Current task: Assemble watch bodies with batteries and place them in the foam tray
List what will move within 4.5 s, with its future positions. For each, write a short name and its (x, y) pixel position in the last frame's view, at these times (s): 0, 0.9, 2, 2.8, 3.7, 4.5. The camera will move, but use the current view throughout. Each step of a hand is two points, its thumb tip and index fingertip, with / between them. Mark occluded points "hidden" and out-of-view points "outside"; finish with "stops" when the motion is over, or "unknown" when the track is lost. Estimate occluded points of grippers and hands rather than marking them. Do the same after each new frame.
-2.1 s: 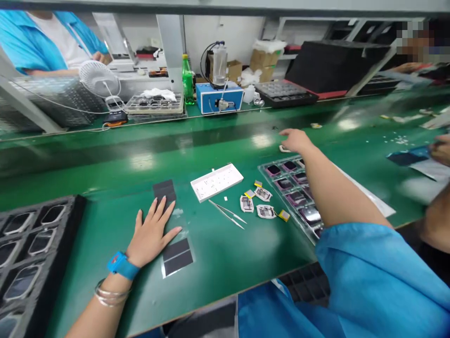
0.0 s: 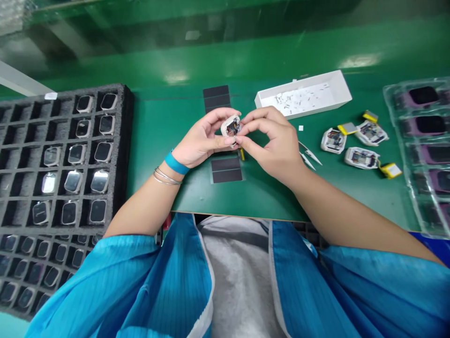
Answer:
white watch body with battery: (231, 128) (231, 133) (221, 127) (238, 146) (226, 143) (226, 145)
left hand: (237, 142)/(236, 116) (237, 125)/(241, 115) (232, 128)/(226, 110) (246, 149)/(243, 132) (234, 143)/(232, 135) (233, 144)/(232, 133)
right hand: (235, 139)/(238, 139) (258, 118)/(257, 121) (229, 159)/(228, 147) (243, 136)/(237, 124) (241, 159)/(237, 160) (245, 160)/(246, 163)

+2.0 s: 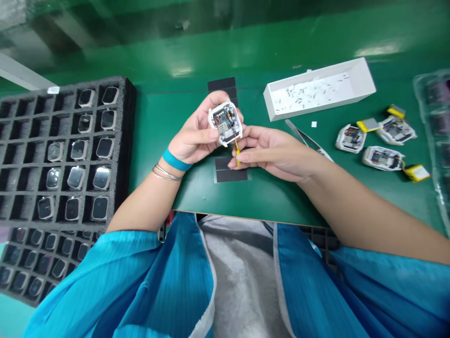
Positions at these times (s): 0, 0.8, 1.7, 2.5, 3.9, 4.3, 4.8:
white watch body with battery: (226, 123) (243, 144) (230, 140) (230, 142) (229, 139) stops
small black foam pad: hidden hidden hidden (246, 164) (231, 142) hidden hidden
left hand: (238, 124)/(232, 104) (252, 147)/(250, 128) (239, 140)/(238, 131) (238, 142)/(238, 129) (237, 134)/(234, 129) (238, 135)/(236, 127) (238, 139)/(236, 132)
right hand: (233, 158)/(232, 145) (250, 133)/(244, 119) (247, 157)/(242, 158) (251, 159)/(252, 162) (233, 142)/(241, 139) (238, 124)/(246, 123) (241, 125)/(240, 125)

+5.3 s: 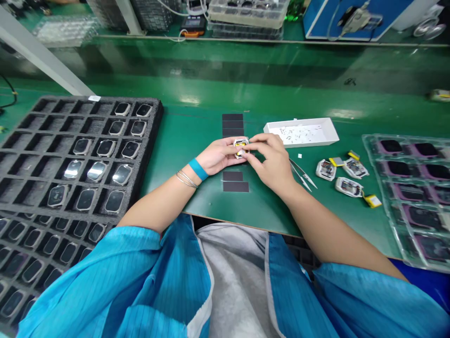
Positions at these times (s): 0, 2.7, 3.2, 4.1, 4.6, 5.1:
white watch body with battery: (241, 146) hidden (47, 169) (54, 166) stops
greenish watch body with dark screen: hidden hidden hidden (128, 169) (130, 165) (131, 152)

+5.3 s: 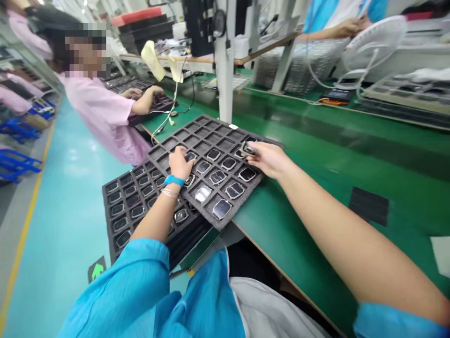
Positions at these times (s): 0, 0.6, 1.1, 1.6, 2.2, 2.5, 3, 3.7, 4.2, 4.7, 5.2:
white watch body with battery: (190, 156) (190, 158) (191, 155) (229, 126) (234, 129) (234, 130) (237, 125) (238, 125) (236, 131) stops
greenish watch body with dark screen: (249, 148) (232, 140) (225, 141) stops
left hand: (192, 161)/(188, 151) (192, 161)/(187, 152) (193, 161)/(187, 153) (232, 135)/(227, 118) (238, 137)/(233, 124) (238, 136)/(234, 123) (252, 129)/(239, 124) (260, 138)/(244, 127) (383, 167)/(389, 152) outside/(449, 241) outside
right hand: (247, 145)/(246, 147) (227, 142)/(223, 140) (269, 142)/(269, 140) (327, 258)/(314, 249) (340, 248)/(333, 243) (343, 247)/(335, 243) (380, 252)/(355, 238) outside outside (446, 260)/(417, 237) (448, 269)/(426, 243)

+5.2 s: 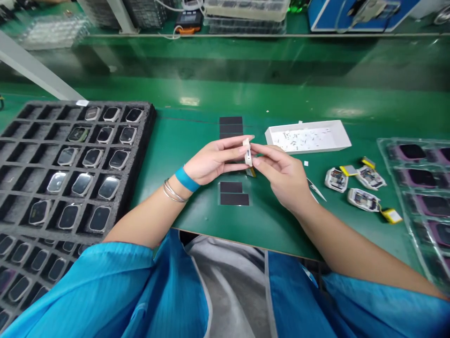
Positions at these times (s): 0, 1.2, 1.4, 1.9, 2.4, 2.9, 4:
white watch body with battery: (248, 153) (239, 173) (244, 170) (259, 154) (253, 161) (256, 167) (279, 165)
left hand: (249, 147)/(255, 139) (233, 176)/(253, 154) (238, 175)/(256, 149) (249, 161)/(256, 138) (252, 168)/(261, 136) (252, 178)/(263, 133) (247, 155)/(246, 122)
right hand: (250, 159)/(245, 145) (257, 217)/(245, 222) (260, 208)/(245, 215) (241, 176)/(252, 157) (244, 178)/(257, 161) (250, 176)/(253, 170) (248, 171)/(249, 171)

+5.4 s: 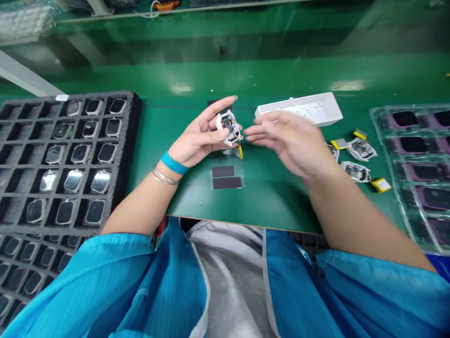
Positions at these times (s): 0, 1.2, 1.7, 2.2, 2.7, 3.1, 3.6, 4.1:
white watch body with battery: (229, 127) (240, 149) (223, 143) (221, 150) (222, 151) (223, 142) stops
small black foam pad: hidden hidden (228, 171) (228, 171) (231, 170) (231, 140) (227, 137) (225, 140)
left hand: (234, 128)/(233, 102) (247, 150)/(248, 138) (232, 140)/(230, 136) (229, 148)/(228, 144) (229, 148)/(230, 144) (229, 137)/(227, 131) stops
right hand: (257, 123)/(260, 123) (241, 137)/(238, 127) (237, 146)/(236, 145) (234, 165)/(232, 166) (239, 171)/(238, 175) (227, 137)/(243, 134) (225, 137)/(240, 132) (227, 141)/(236, 136)

